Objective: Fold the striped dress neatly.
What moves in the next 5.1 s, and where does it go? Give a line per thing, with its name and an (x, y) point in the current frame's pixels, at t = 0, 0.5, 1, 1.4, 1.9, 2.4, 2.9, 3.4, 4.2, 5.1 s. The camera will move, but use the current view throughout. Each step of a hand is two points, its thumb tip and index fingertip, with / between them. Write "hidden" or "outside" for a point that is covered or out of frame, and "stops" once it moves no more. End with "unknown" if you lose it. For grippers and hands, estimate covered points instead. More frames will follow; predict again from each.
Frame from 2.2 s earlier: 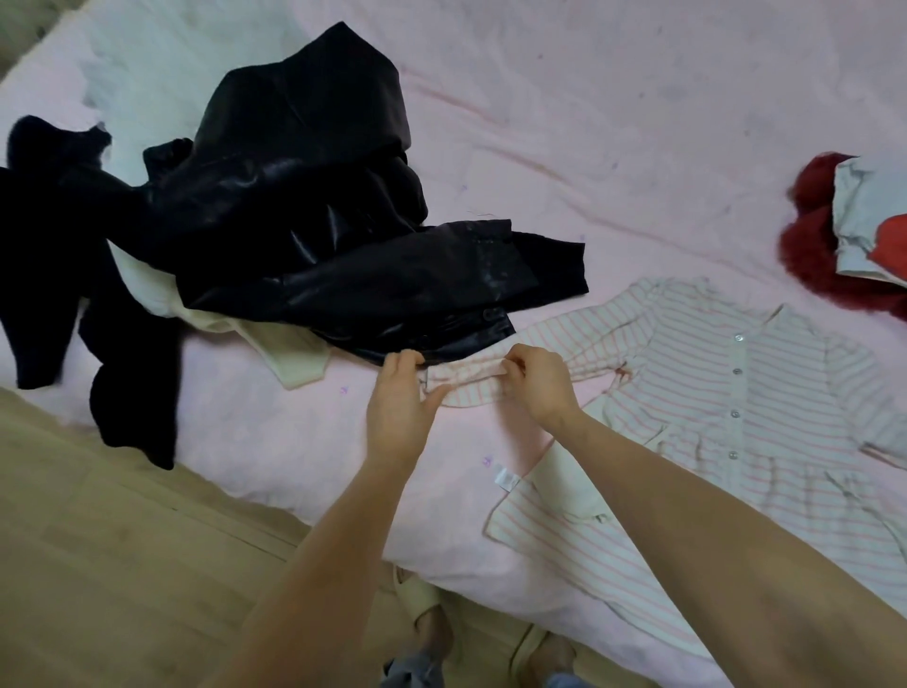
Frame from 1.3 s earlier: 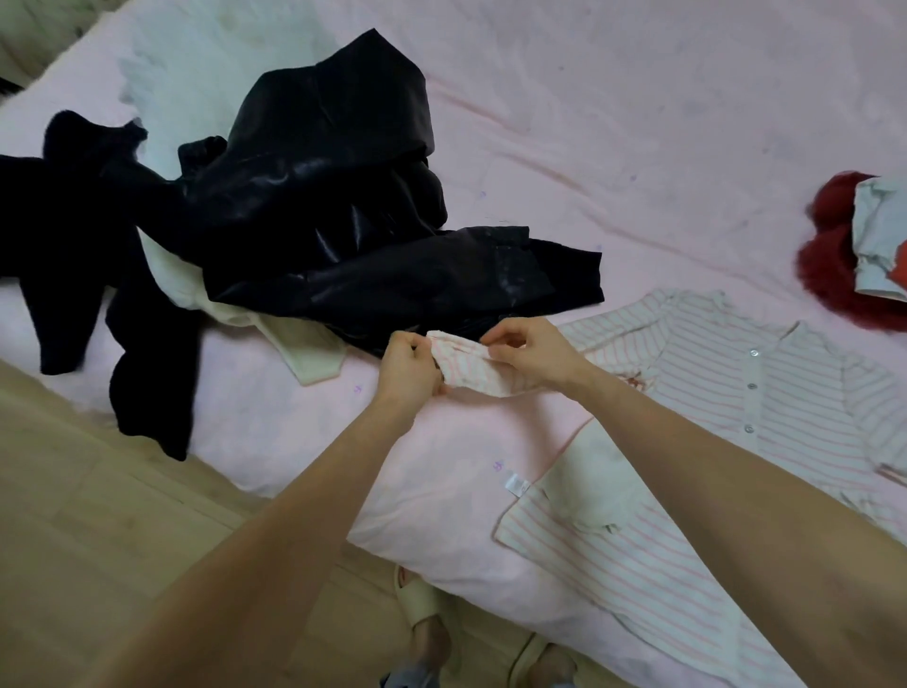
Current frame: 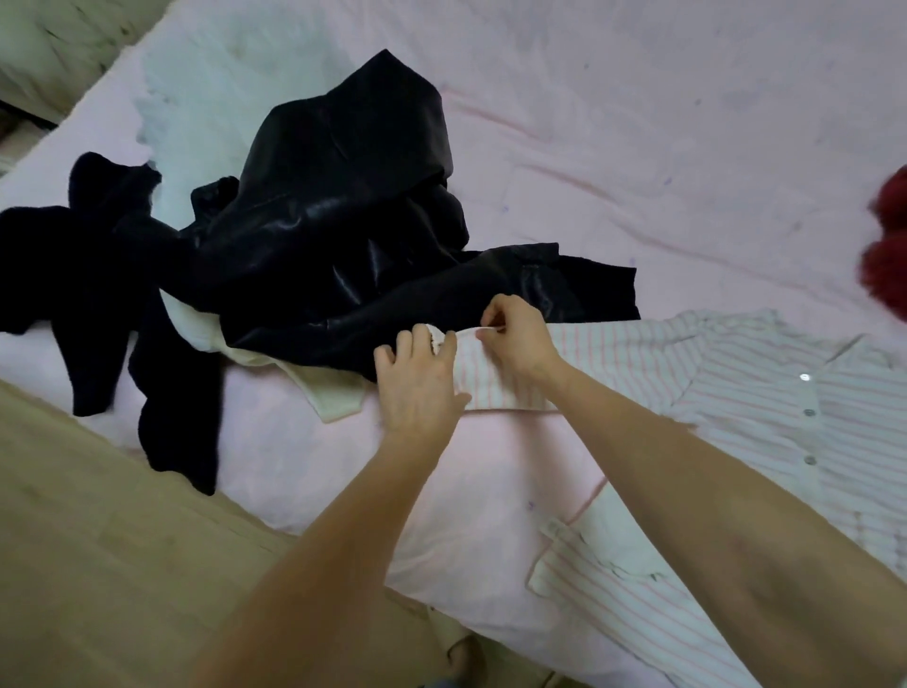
white dress with pink stripes: (794, 461) (780, 494) (780, 480) (812, 467) (811, 474) (841, 506) (845, 529) (801, 525) (794, 508) (800, 496)
left hand: (472, 380)/(450, 324) (593, 346)/(609, 327) (640, 406)/(643, 332) (630, 390)/(617, 340) (487, 361)/(483, 338) (592, 310)/(585, 338) (723, 421)/(767, 355) (739, 343)/(751, 323) (715, 428)/(744, 387) (769, 400)/(761, 346)
right hand: (484, 331)/(486, 329) (649, 310)/(628, 300) (700, 297)/(694, 300) (654, 350)/(673, 322) (569, 382)/(609, 356) (631, 307)/(583, 336) (900, 408)/(891, 405) (881, 454)/(864, 454) (846, 401)/(844, 405) (823, 437)/(801, 400)

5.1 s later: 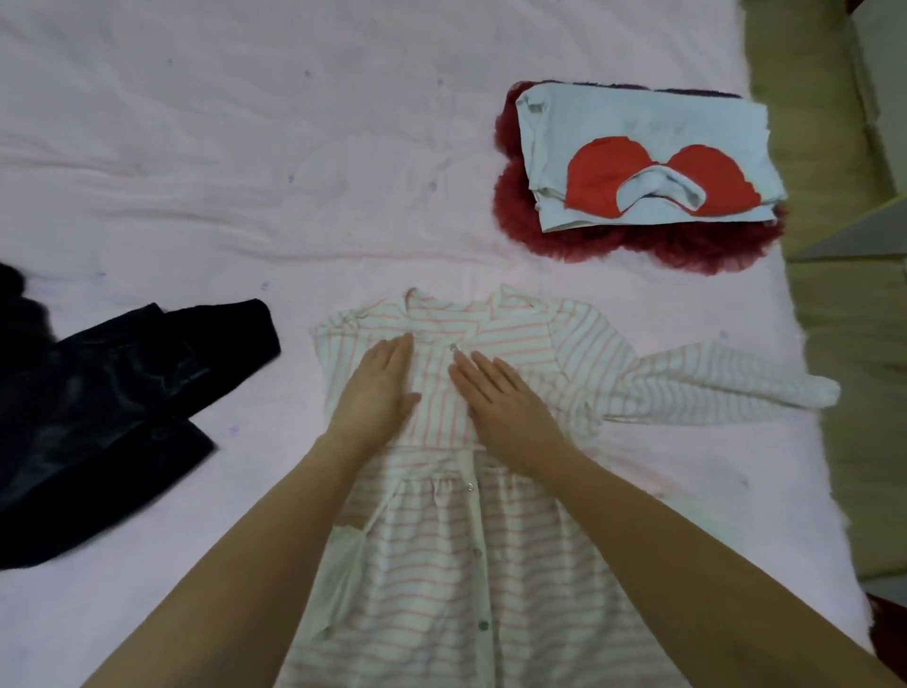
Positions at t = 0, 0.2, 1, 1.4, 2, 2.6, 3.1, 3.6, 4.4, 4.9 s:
white dress with pink stripes: (468, 475) (471, 489) (484, 405) (519, 379) (550, 410) (521, 421) (532, 480) (501, 424) (520, 499) (484, 489)
left hand: (423, 391)/(406, 337) (448, 452)/(396, 354) (684, 364)/(704, 334) (701, 361)/(692, 363) (712, 351)/(715, 350) (718, 438)/(721, 388) (621, 399)/(607, 331) (740, 447)/(732, 394) (495, 346)/(484, 360) (417, 378)/(419, 363)
right hand: (478, 408)/(464, 373) (512, 437)/(526, 378) (816, 408)/(843, 386) (825, 402)/(812, 405) (868, 403)/(882, 401) (820, 493)/(841, 463) (660, 409)/(669, 374) (801, 444)/(828, 435) (637, 374)/(613, 352) (599, 359)/(556, 320)

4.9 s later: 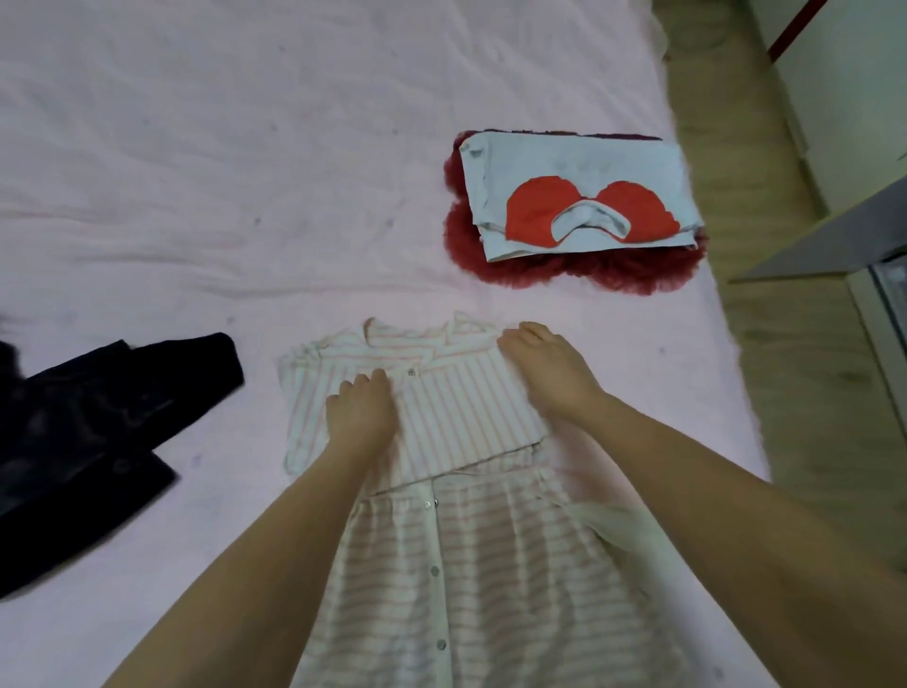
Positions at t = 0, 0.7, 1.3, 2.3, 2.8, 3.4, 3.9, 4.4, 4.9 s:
white dress with pink stripes: (439, 504) (431, 497) (425, 495) (425, 527) (406, 569) (392, 597) (411, 558) (400, 580) (387, 604)
left hand: (373, 399)/(377, 386) (344, 372)/(321, 358) (380, 396)/(372, 356) (257, 564)/(244, 560) outside outside (295, 554)/(321, 527) (285, 595)/(304, 571) outside
right hand: (542, 374)/(502, 340) (507, 350)/(507, 327) (444, 379)/(465, 340) (322, 596)/(336, 537) (272, 678)/(279, 609) (306, 632)/(307, 634) (319, 635)/(322, 630) outside outside

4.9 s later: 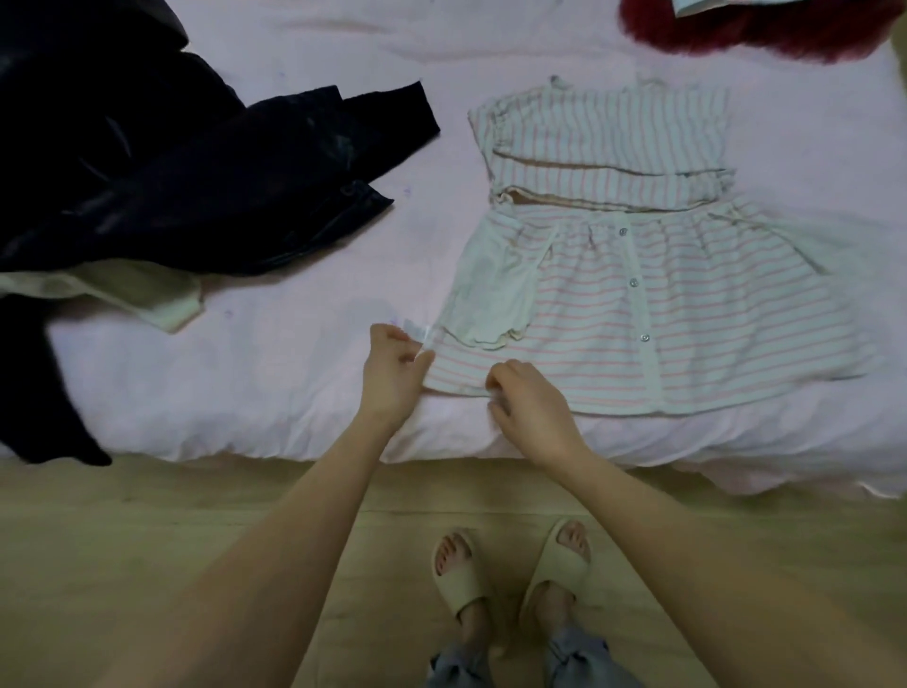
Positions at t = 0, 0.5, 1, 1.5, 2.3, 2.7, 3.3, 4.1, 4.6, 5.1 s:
white dress with pink stripes: (631, 255) (621, 255) (621, 255) (621, 256) (631, 263) (631, 254) (627, 252) (627, 256) (655, 244) (673, 242)
left hand: (427, 352)/(422, 352) (438, 379)/(440, 372) (434, 362)/(436, 361) (450, 365)/(446, 359) (499, 333)/(515, 323) (528, 392)/(528, 285) (529, 408)/(520, 301) (551, 312)/(543, 301) (807, 337)/(798, 275) (770, 365)/(806, 293)
right hand: (496, 401)/(493, 389) (470, 401)/(483, 380) (495, 387)/(478, 379) (501, 440)/(493, 426) (542, 371)/(547, 380) (563, 389)/(557, 381) (560, 396)/(550, 376) (617, 395)/(603, 382) (872, 339)/(864, 326) (857, 337)/(886, 344)

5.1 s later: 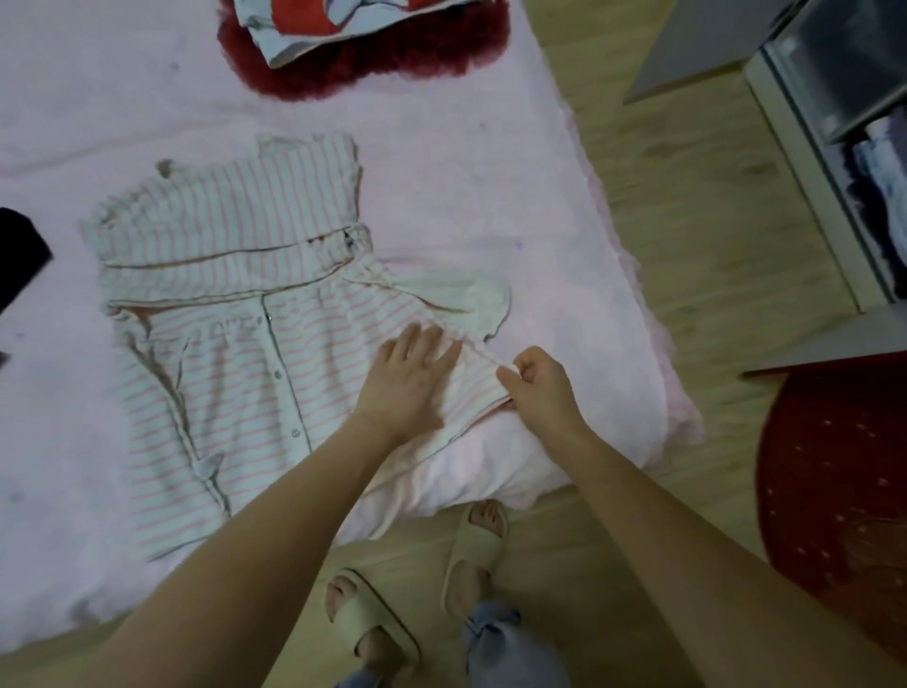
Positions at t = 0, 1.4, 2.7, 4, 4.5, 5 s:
white dress with pink stripes: (276, 333) (234, 344) (252, 334) (244, 346) (246, 431) (233, 383)
left hand: (444, 413)/(459, 332) (370, 328)/(357, 322) (390, 483)/(375, 378) (194, 517)/(212, 474) (172, 614)/(214, 560) (137, 466)/(143, 449)
right hand: (501, 371)/(516, 378) (355, 452)/(344, 398) (423, 439)/(415, 442) (367, 447)/(341, 412) (376, 555)/(369, 537) (351, 431)/(353, 431)

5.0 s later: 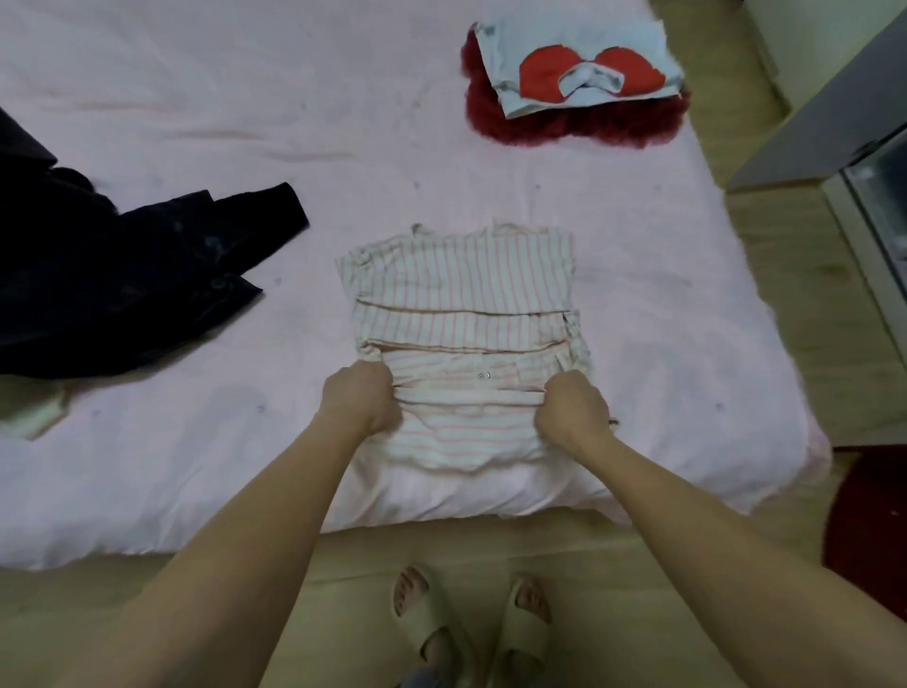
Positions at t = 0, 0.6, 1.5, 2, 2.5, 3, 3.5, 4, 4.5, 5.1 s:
white dress with pink stripes: (465, 348) (467, 354) (468, 330) (467, 331) (470, 331) (471, 334) (465, 336) (464, 354) (467, 348) (457, 324)
left hand: (382, 398)/(378, 388) (407, 389)/(394, 410) (500, 378)/(482, 344) (524, 378)/(485, 340) (520, 395)/(489, 346) (361, 397)/(363, 419) (402, 446)/(408, 379) (372, 446)/(401, 391) (354, 329)/(345, 327) (416, 305)/(387, 278)
right hand: (551, 406)/(549, 407) (547, 407)/(552, 411) (530, 358)/(535, 349) (584, 354)/(587, 358) (550, 388)/(543, 354) (458, 396)/(474, 354) (548, 444)/(531, 378) (560, 422)/(525, 376) (558, 321)/(568, 310) (479, 302)/(482, 275)

